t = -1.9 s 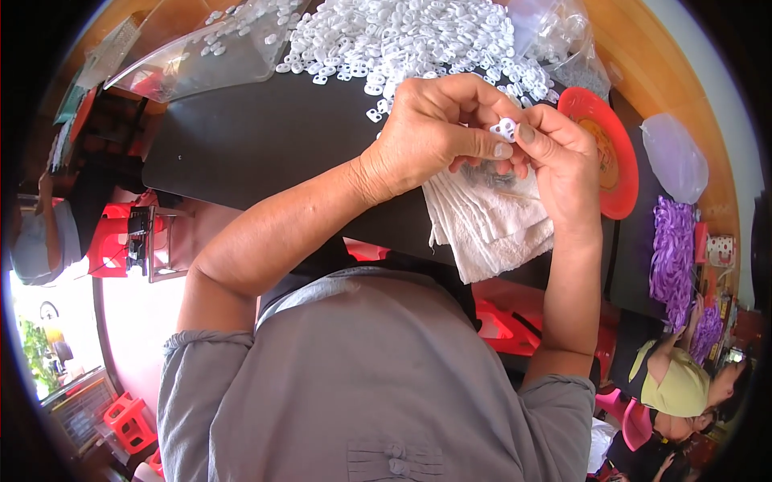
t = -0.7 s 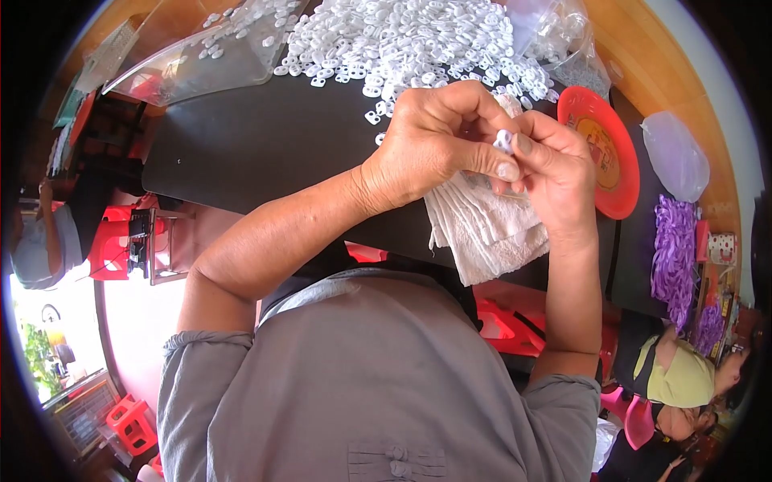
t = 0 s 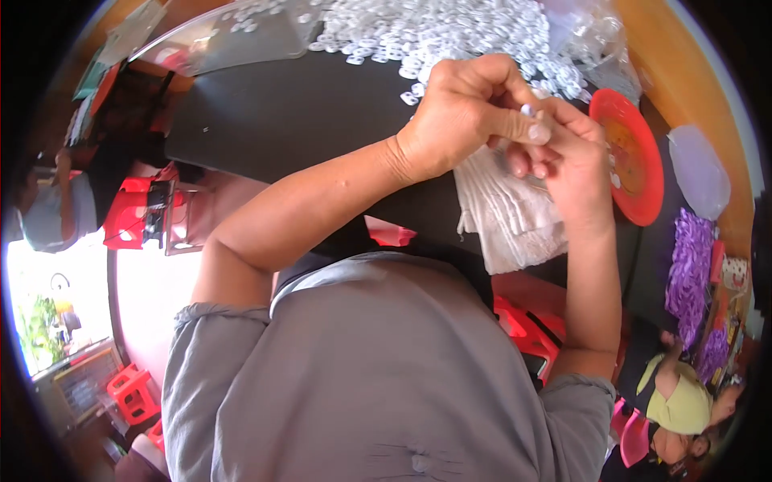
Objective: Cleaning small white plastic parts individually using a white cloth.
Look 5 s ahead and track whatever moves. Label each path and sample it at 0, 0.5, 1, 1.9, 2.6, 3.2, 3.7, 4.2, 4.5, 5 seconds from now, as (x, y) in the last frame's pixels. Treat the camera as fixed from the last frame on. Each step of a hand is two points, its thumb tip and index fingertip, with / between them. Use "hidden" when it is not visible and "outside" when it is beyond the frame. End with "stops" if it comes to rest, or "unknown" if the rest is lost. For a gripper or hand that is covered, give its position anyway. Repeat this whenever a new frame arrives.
left hand: (544, 125)/(530, 112) outside (410, 106)/(407, 95) (405, 108)/(399, 100) (406, 124)/(399, 113) unknown
right hand: (546, 115)/(526, 125) (573, 110)/(561, 110) (567, 142)/(566, 135) (541, 148)/(542, 142) (539, 146)/(537, 140) (546, 144)/(545, 139) (552, 142)/(554, 135) (553, 149)/(550, 141) (559, 154)/(547, 138) (556, 149)/(552, 127)

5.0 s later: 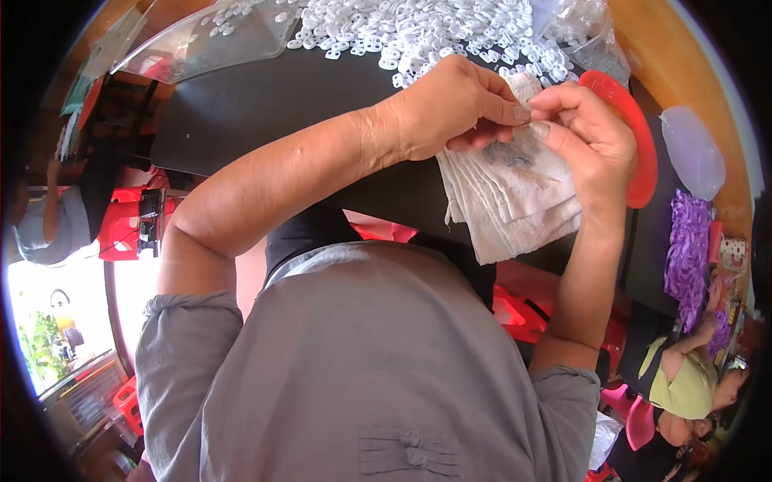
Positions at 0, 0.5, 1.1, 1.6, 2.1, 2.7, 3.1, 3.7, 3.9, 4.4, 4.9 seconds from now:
tiny metal spring: (528, 123) (518, 112) (524, 105) (520, 96) (506, 96) (506, 93) (498, 94) (509, 96) stops
left hand: (527, 121)/(513, 133) (516, 101)/(505, 109) (471, 127)/(471, 114) (506, 89)/(503, 93) (500, 91)/(494, 100) (497, 91)/(491, 97) (495, 93)/(492, 94) (492, 81)/(500, 88) (493, 83)/(501, 88) (486, 99)/(491, 80) (494, 94)/(490, 88)
right hand: (541, 129)/(535, 107) (532, 110)/(531, 99) (535, 108)/(538, 104) (531, 99)/(528, 91) (517, 98)/(516, 98) (516, 93)/(513, 91) (506, 95)/(504, 94) (519, 98)/(523, 97) (520, 99)/(524, 97) (504, 103)/(503, 100) (518, 98)/(517, 95)

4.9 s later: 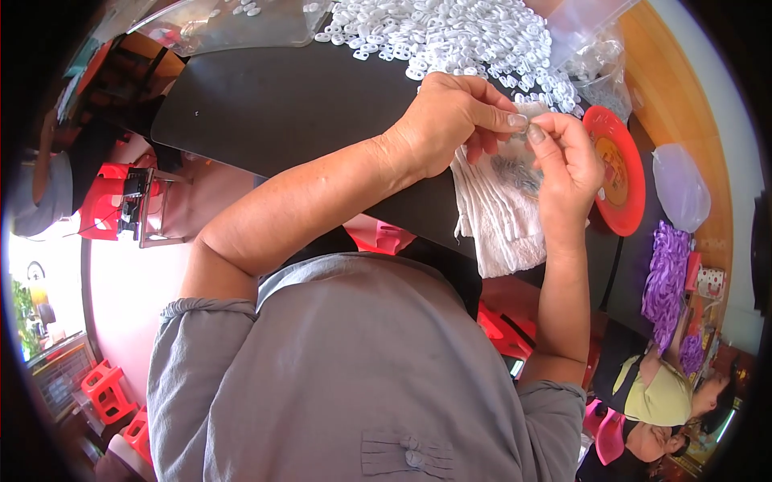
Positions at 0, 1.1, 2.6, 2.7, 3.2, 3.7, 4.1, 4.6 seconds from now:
small white plastic cord lock: hidden hidden hidden hidden hidden (487, 91) (552, 148) (539, 150)
left hand: (515, 120)/(511, 113) (516, 125)/(509, 133) (509, 133)/(505, 139) (507, 134)/(503, 140) (509, 144)/(502, 149) (509, 148)/(500, 149) (508, 137)/(502, 144) (509, 137)/(502, 146)
right hand: (536, 127)/(535, 124) (542, 124)/(533, 120) (520, 134)/(515, 135) (517, 135)/(513, 135) (502, 78)/(500, 70) (492, 90)/(497, 84) (560, 145)/(567, 139) (544, 154)/(549, 146)

